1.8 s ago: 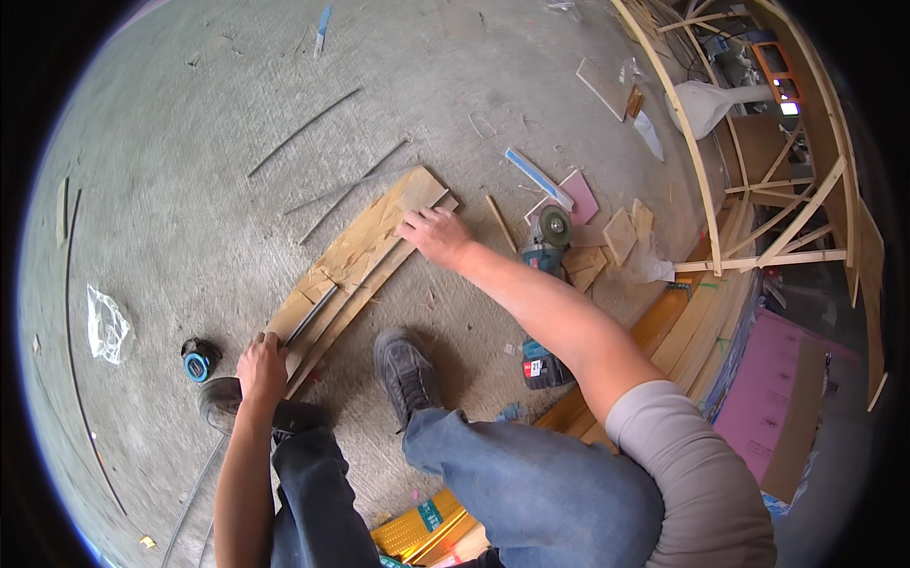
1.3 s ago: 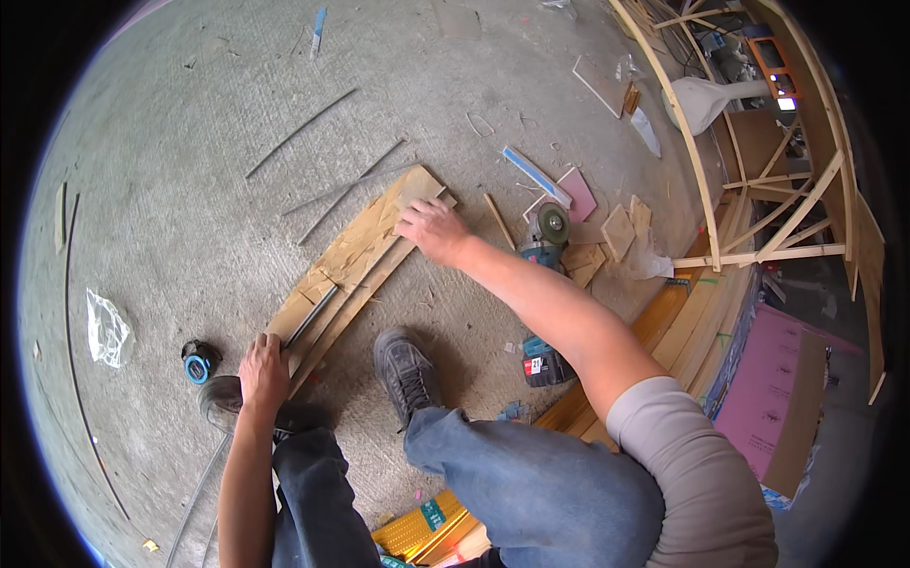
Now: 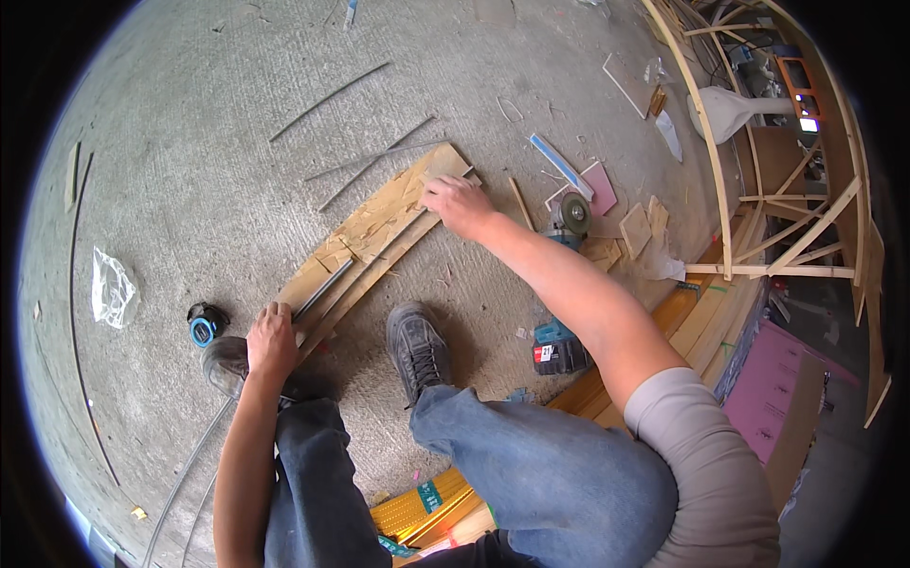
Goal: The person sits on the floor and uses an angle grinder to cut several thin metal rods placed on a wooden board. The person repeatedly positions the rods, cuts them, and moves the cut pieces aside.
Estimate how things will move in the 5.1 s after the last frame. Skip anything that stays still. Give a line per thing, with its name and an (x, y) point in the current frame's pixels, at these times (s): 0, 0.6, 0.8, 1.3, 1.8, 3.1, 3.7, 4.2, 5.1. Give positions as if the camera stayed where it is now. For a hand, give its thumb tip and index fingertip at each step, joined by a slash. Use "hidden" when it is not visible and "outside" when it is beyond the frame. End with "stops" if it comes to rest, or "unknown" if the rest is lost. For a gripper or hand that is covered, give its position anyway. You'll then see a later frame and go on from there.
teal cordless angle grinder: (563, 277) (563, 277) (563, 277) (563, 277) (561, 283) (521, 306) (484, 306) (456, 283) (456, 275)
long thin metal rod: (291, 356) (285, 360) (272, 356) (260, 384) stops
left hand: (293, 331)/(285, 318) (297, 327)/(282, 313) (274, 344)/(267, 337) (226, 404)/(223, 391) outside outside outside/(574, 559) outside/(569, 564) outside/(576, 563)
right hand: (432, 203)/(430, 204) (430, 200)/(429, 202) (428, 202)/(427, 205) (503, 306)/(505, 291) (545, 305)/(556, 288) (510, 318)/(523, 301) (461, 316)/(476, 312) (449, 296)/(461, 279) (438, 292)/(453, 273)

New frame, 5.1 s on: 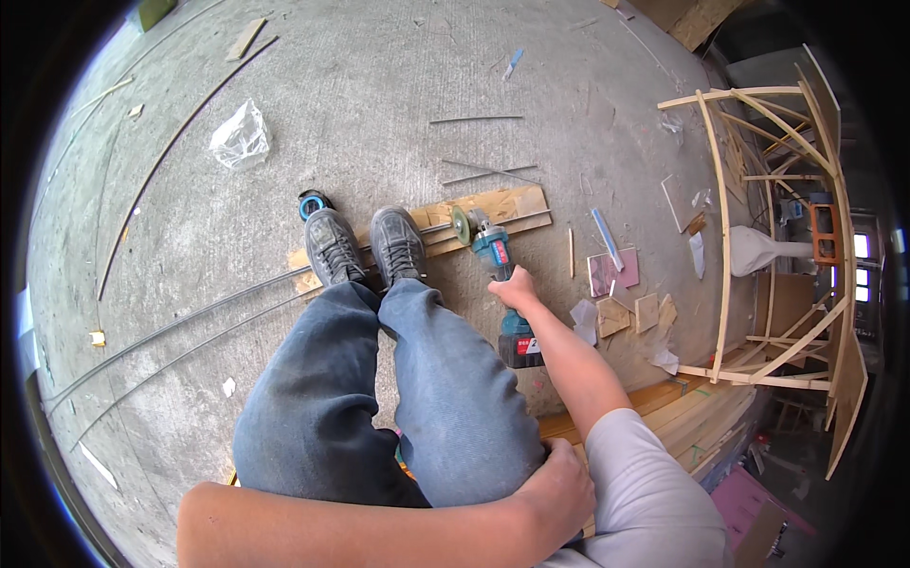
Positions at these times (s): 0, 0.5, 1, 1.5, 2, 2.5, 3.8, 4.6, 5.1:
teal cordless angle grinder: (505, 278) (500, 280) (499, 281) (500, 281) (499, 281) (502, 283) (503, 279) (559, 336) (550, 346)
left hand: (564, 500)/(558, 481) (564, 504)/(558, 486) (565, 498)/(558, 478) (568, 504)/(564, 482) (567, 507)/(561, 486) (572, 500)/(567, 483) (582, 507)/(576, 484) (588, 496)/(590, 479) (591, 501)/(616, 455)
right hand: (488, 284)/(501, 278) (486, 285)/(499, 279) (487, 287)/(500, 281) (488, 288)/(501, 282) (487, 289)/(501, 283) (489, 291)/(502, 285) (491, 292)/(507, 285) (545, 336)/(546, 338) (540, 342)/(538, 343)

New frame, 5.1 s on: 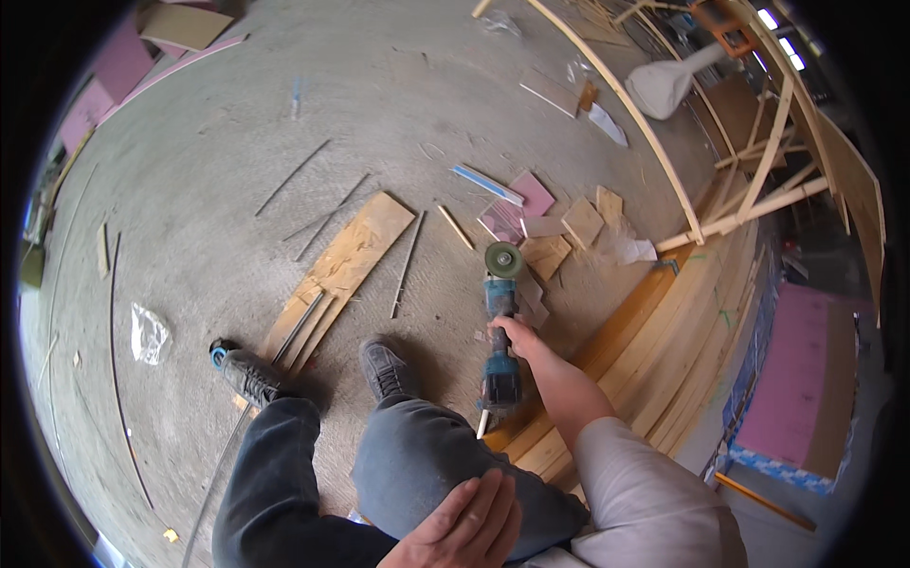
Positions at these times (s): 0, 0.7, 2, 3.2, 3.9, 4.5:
short metal rod piece: (291, 176) (291, 176) (291, 176) (291, 176) (321, 196) (169, 304)
short metal rod piece: (331, 216) (331, 216) (336, 220) (311, 182) (331, 196) (177, 314)
short metal rod piece: (327, 214) (327, 214) (329, 206) (310, 182) (329, 195) (178, 312)
short metal rod piece: (407, 264) (407, 264) (407, 264) (298, 184) (318, 198) (168, 307)
left hand: (491, 559)/(512, 500) outside/(488, 542) (281, 410)/(278, 392) (276, 411)/(277, 399) (274, 402)/(278, 392) (261, 398)/(260, 388)
right hand: (492, 322)/(493, 323) (424, 307)/(436, 306) (335, 207)/(308, 195) (313, 205)/(303, 200) (313, 201)/(308, 197) (175, 282)/(185, 257)

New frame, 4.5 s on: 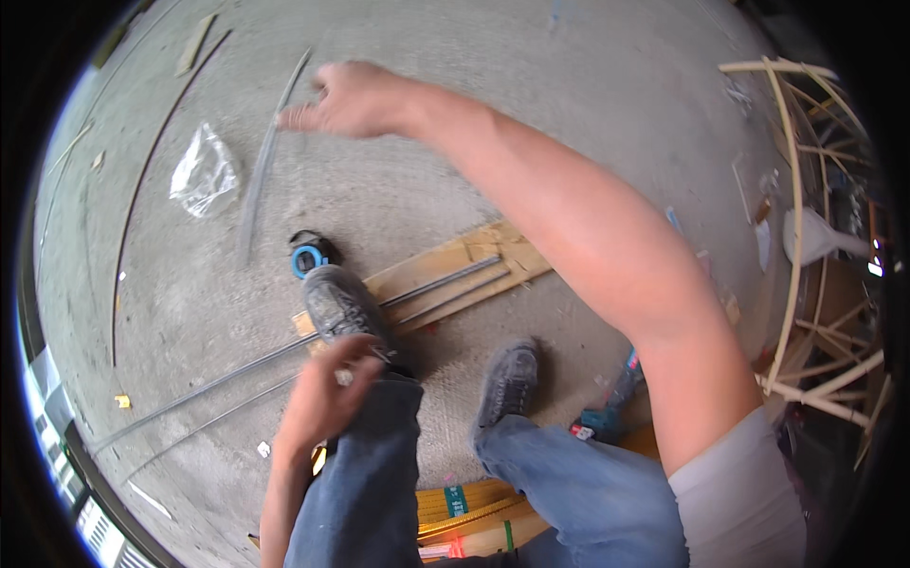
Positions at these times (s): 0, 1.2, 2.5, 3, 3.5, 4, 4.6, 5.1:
long thin metal rod: (289, 381) (294, 359) (299, 359) (297, 357) (299, 358) (296, 355) (301, 353) (318, 352)
short metal rod piece: (267, 153) (238, 182) stops
short metal rod piece: (262, 168) (273, 249) stops
short metal rod piece: (263, 165) (247, 238) stops
short metal rod piece: (266, 158) (246, 200) stops
left hand: (364, 364)/(363, 344) (282, 358)/(275, 352) (277, 350)/(277, 350) (276, 349)/(275, 348) (279, 350)/(276, 349) (282, 359)/(277, 350) (265, 372)/(254, 360) (288, 358)/(275, 352)
right hand: (304, 127)/(335, 100) (420, 281)/(421, 283) (418, 281)/(421, 283) (417, 283)/(418, 284) (421, 285)/(420, 283) (413, 296)/(421, 289) (490, 248)/(498, 245) (554, 229)/(552, 221)

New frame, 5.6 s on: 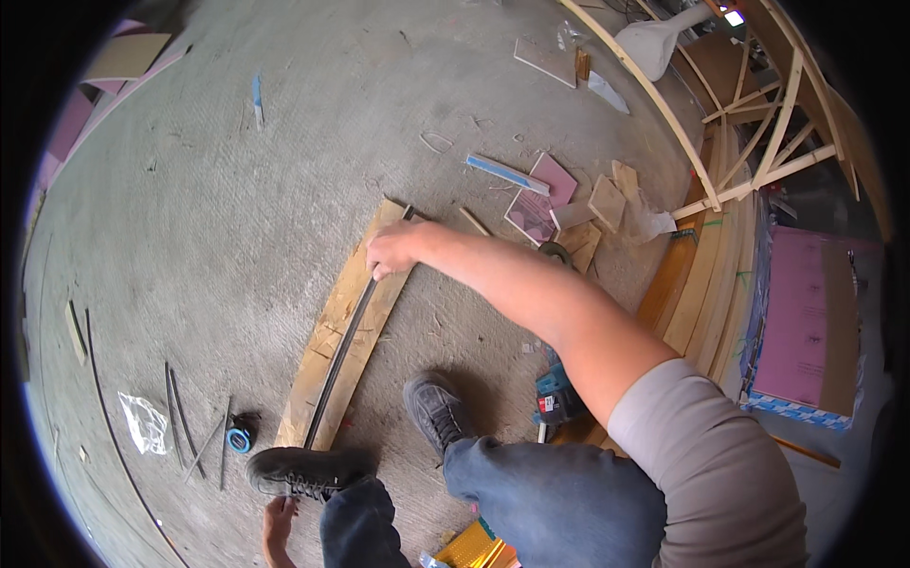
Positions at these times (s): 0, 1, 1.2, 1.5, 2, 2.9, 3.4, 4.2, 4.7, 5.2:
teal cordless angle grinder: (556, 355) (556, 355) (556, 355) (556, 355) (556, 355) (556, 355) (556, 355) (550, 335) (546, 351) (451, 347)
long thin metal rod: (297, 496) (305, 446) (305, 446) (307, 444) (310, 444) (313, 437) (300, 494) stops
pair of long metal rods: (291, 496) (305, 444) (304, 446) (306, 444) (307, 443) (310, 436) (296, 494) stops
left hand: (292, 499)/(297, 505) (292, 496)/(291, 496) (291, 497)/(290, 497) (292, 496)/(292, 497) (293, 499)/(292, 500) (255, 498)/(251, 491) outside outside outside (640, 536)/(629, 525)
right hand: (379, 280)/(374, 270) (370, 289)/(371, 282) (369, 292)/(370, 283) (367, 286)/(368, 282) (370, 302)/(366, 297) (375, 299)/(365, 290) (427, 362)/(419, 346) (540, 316)/(534, 325) (524, 345)/(532, 344) (443, 356)/(455, 323)

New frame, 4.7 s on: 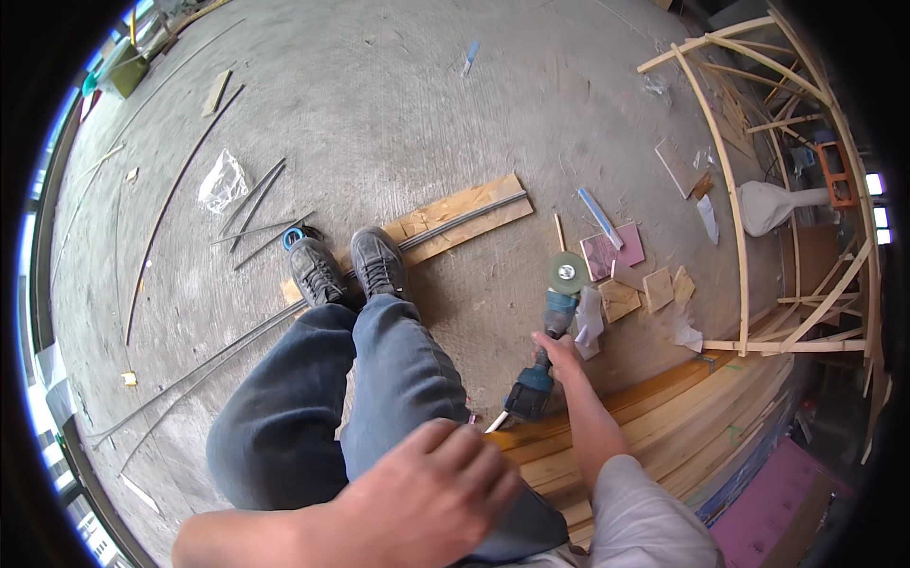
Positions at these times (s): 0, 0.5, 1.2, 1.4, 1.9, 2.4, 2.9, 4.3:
teal cordless angle grinder: (549, 341) (491, 283) (477, 269) stops
left hand: (494, 504)/(502, 471) (551, 479)/(547, 465) (542, 487)/(541, 468) (540, 489)/(540, 470) (537, 486)/(533, 468) (537, 487)/(533, 469) (541, 489)/(538, 471) (548, 490)/(547, 470)
right hand: (534, 333)/(539, 339) (477, 294)/(499, 282) (467, 277)/(485, 264) stops

